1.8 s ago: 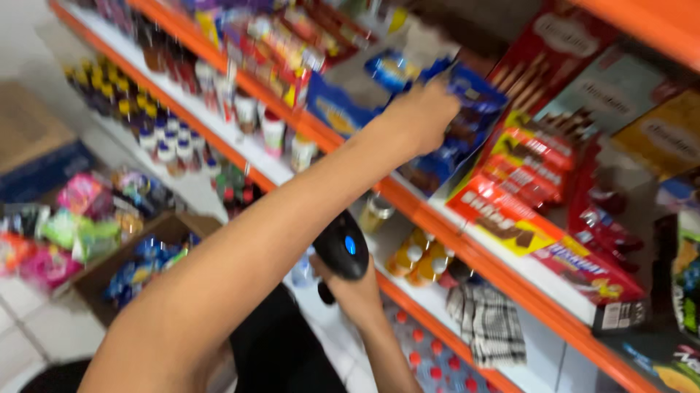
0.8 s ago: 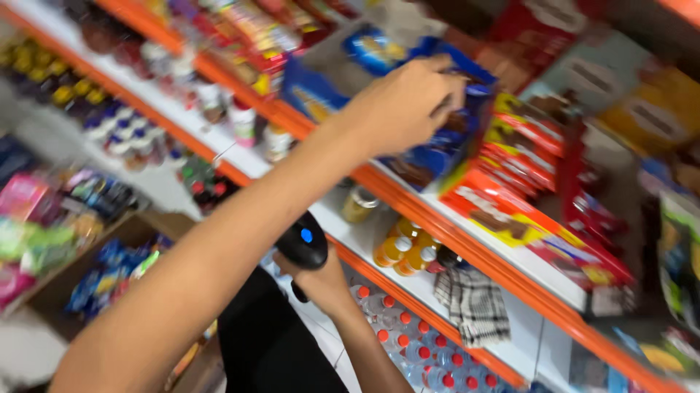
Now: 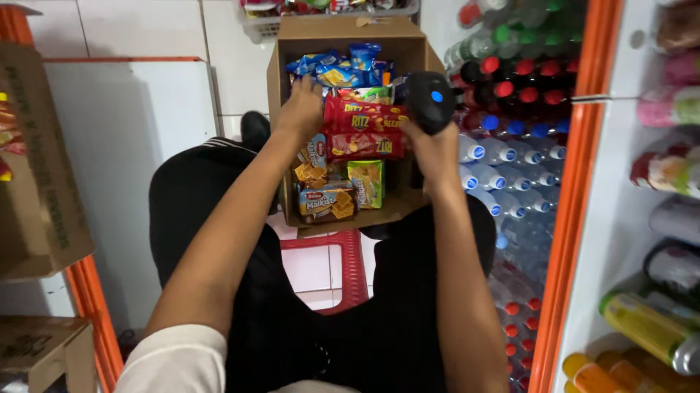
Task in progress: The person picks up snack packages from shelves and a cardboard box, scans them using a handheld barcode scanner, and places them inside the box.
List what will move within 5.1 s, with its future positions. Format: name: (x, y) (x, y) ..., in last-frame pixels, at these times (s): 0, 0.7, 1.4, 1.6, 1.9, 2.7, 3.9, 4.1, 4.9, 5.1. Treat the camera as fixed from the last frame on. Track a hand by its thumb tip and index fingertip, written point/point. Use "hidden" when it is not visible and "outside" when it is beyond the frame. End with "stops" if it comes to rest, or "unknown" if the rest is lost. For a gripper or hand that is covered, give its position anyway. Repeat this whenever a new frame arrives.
black handheld barcode scanner: (430, 104) (434, 109) (397, 135) (396, 141) (393, 144) (449, 119) outside outside outside outside
dark blue Oreo soft cake packet: hidden (336, 101) (351, 92) (351, 98) (347, 109) (386, 125) hidden hidden hidden hidden
left hand: (317, 111)/(316, 90) (332, 113)/(329, 89) (354, 121)/(342, 93) (349, 120)/(341, 93) (340, 128)/(341, 105) (356, 123)/(359, 84) unknown
right hand: (403, 126)/(408, 115) (409, 127)/(411, 118) (390, 156)/(398, 131) (394, 164)/(398, 135) (395, 162)/(399, 138) (413, 143)/(425, 123) outside outside outside outside

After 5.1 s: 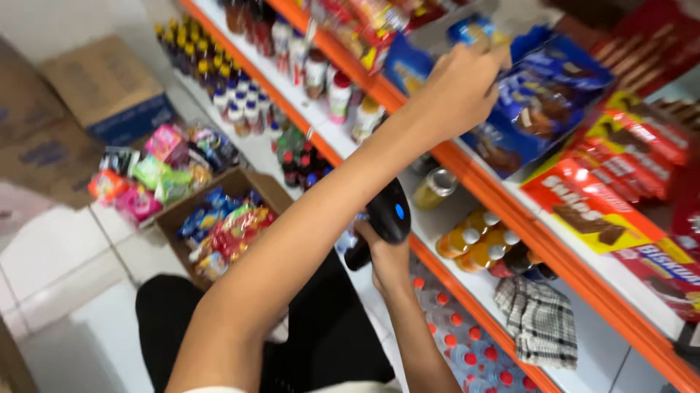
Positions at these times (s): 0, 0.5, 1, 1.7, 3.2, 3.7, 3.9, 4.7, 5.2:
black handheld barcode scanner: (387, 213) (348, 225) (562, 157) (387, 178) (267, 194) (257, 200) (248, 210) (244, 227) (235, 236)
dark blue Oreo soft cake packet: (533, 110) (508, 124) (514, 97) (504, 116) stops
blue and yellow wafer packet: (185, 228) (185, 228) (185, 228) (185, 228) (185, 228) (202, 226) (204, 226) (189, 225) (200, 231)
left hand: (492, 85)/(504, 60) (470, 111)/(510, 79) (466, 93)/(493, 80) (315, 176)/(322, 166) (240, 243)/(223, 231) (216, 244)/(210, 232) (216, 244)/(212, 237) (214, 251)/(196, 218) (219, 261)/(209, 229)
right hand: (355, 226)/(361, 213) (321, 240)/(329, 222) (519, 193)/(533, 172) (358, 209)/(373, 185) (260, 210)/(261, 204) (250, 216)/(253, 211) (239, 218)/(238, 217) (249, 239)/(242, 224) (245, 242)/(232, 228)

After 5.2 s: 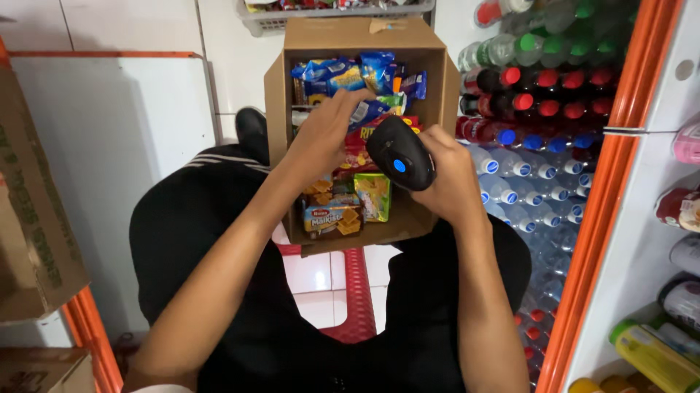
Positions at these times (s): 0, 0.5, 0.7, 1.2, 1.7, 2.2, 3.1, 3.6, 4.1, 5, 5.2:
black handheld barcode scanner: (400, 154) (422, 128) (448, 146) outside hidden outside (444, 139) (421, 138) (418, 136) (418, 126) (395, 146)
blue and yellow wafer packet: (366, 112) (355, 136) (376, 153) (646, 318) hidden outside hidden hidden hidden hidden hidden
blue and yellow wafer packet: (317, 71) (317, 71) (317, 71) (317, 71) (317, 71) (317, 71) (317, 71) (316, 88) (325, 90) (361, 143) (342, 129)
left hand: (343, 147)/(368, 99) (368, 131)/(376, 96) (377, 132)/(401, 116) (620, 353)/(659, 259) unknown
right hand: (406, 175)/(407, 141) (397, 146)/(403, 134) (417, 154)/(423, 142) (691, 327)/outside unknown

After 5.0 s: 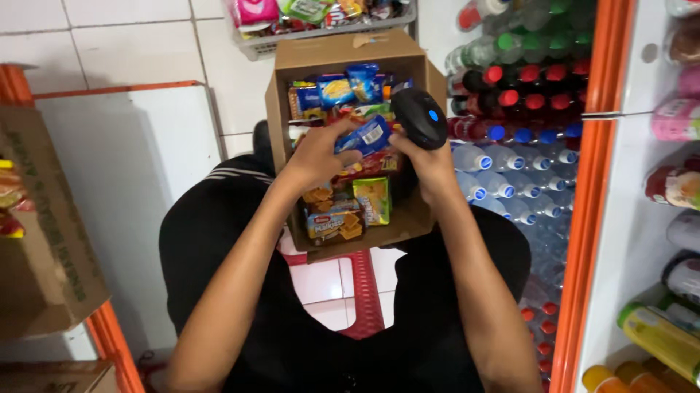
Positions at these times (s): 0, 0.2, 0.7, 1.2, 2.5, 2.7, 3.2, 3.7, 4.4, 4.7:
black handheld barcode scanner: (419, 119) (398, 139) (391, 148) (464, 163) outside outside outside outside hidden hidden
blue and yellow wafer packet: (364, 136) (346, 125) (340, 128) (372, 198) outside outside outside outside outside outside
left hand: (361, 157)/(359, 130) (347, 145)/(341, 120) (345, 149)/(337, 123) (362, 200)/(375, 195) unknown
right hand: (393, 139)/(401, 124) (388, 161)/(392, 143) (381, 174)/(384, 155) (428, 185)/(438, 167) outside outside outside outside unknown

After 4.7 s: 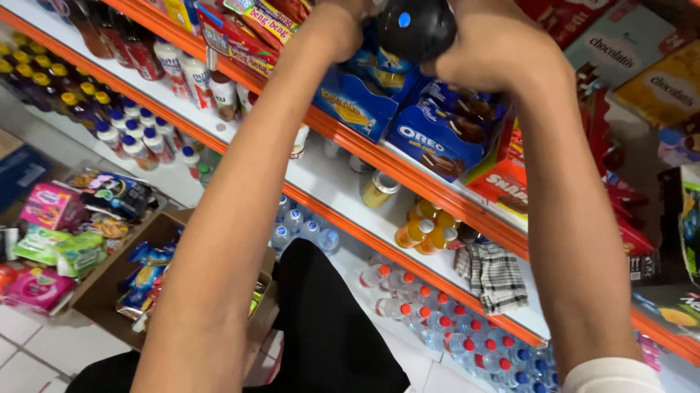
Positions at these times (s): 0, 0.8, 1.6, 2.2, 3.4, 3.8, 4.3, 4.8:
black handheld barcode scanner: (417, 26) (387, 30) (334, 87) (207, 256) (175, 217) (172, 205) (183, 257) (179, 247)
blue and yellow wafer packet: (126, 250) (126, 250) (126, 250) (126, 250) (167, 251) (147, 256) (145, 261) (144, 268)
right hand: (428, 71)/(429, 10) (406, 60)/(407, 25) (339, 127)/(334, 94) (224, 255)/(219, 249) (177, 241)/(172, 230) (169, 228)/(169, 222) (203, 256)/(182, 251) (196, 253)/(179, 243)

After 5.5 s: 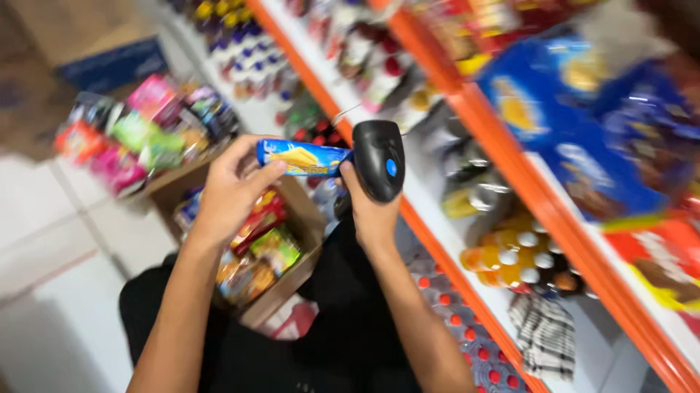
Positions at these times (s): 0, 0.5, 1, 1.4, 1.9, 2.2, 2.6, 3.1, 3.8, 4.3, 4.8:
black handheld barcode scanner: (378, 159) (585, 224) (593, 233) (553, 227) (372, 184) (230, 204) (272, 167) (271, 159) (249, 197) (246, 218) (309, 191)
blue and yellow wafer packet: (303, 158) (604, 67) (538, 84) (551, 78) hidden hidden hidden hidden hidden hidden hidden
blue and yellow wafer packet: (216, 202) (216, 202) (216, 202) (216, 202) (216, 202) (228, 200) (241, 197) (232, 202) (198, 204) (211, 195) (282, 223)
left hand: (283, 164)/(281, 144) (597, 49)/(609, 16) (537, 49)/(550, 41) (531, 69)/(556, 59) (288, 176)/(294, 166) (212, 206)/(217, 204) (228, 204)/(226, 195) (231, 215)/(218, 199) (196, 203)/(196, 188) (206, 190)/(205, 183) (268, 227)/(268, 207)
right hand: (346, 170)/(355, 163) (536, 213)/(546, 202) (549, 221)/(555, 212) (514, 223)/(522, 209) (347, 202)/(352, 200) (233, 223)/(227, 219) (262, 188)/(262, 180) (262, 179)/(262, 171) (259, 208)/(256, 194) (258, 226)/(249, 206) (295, 216)/(296, 201)

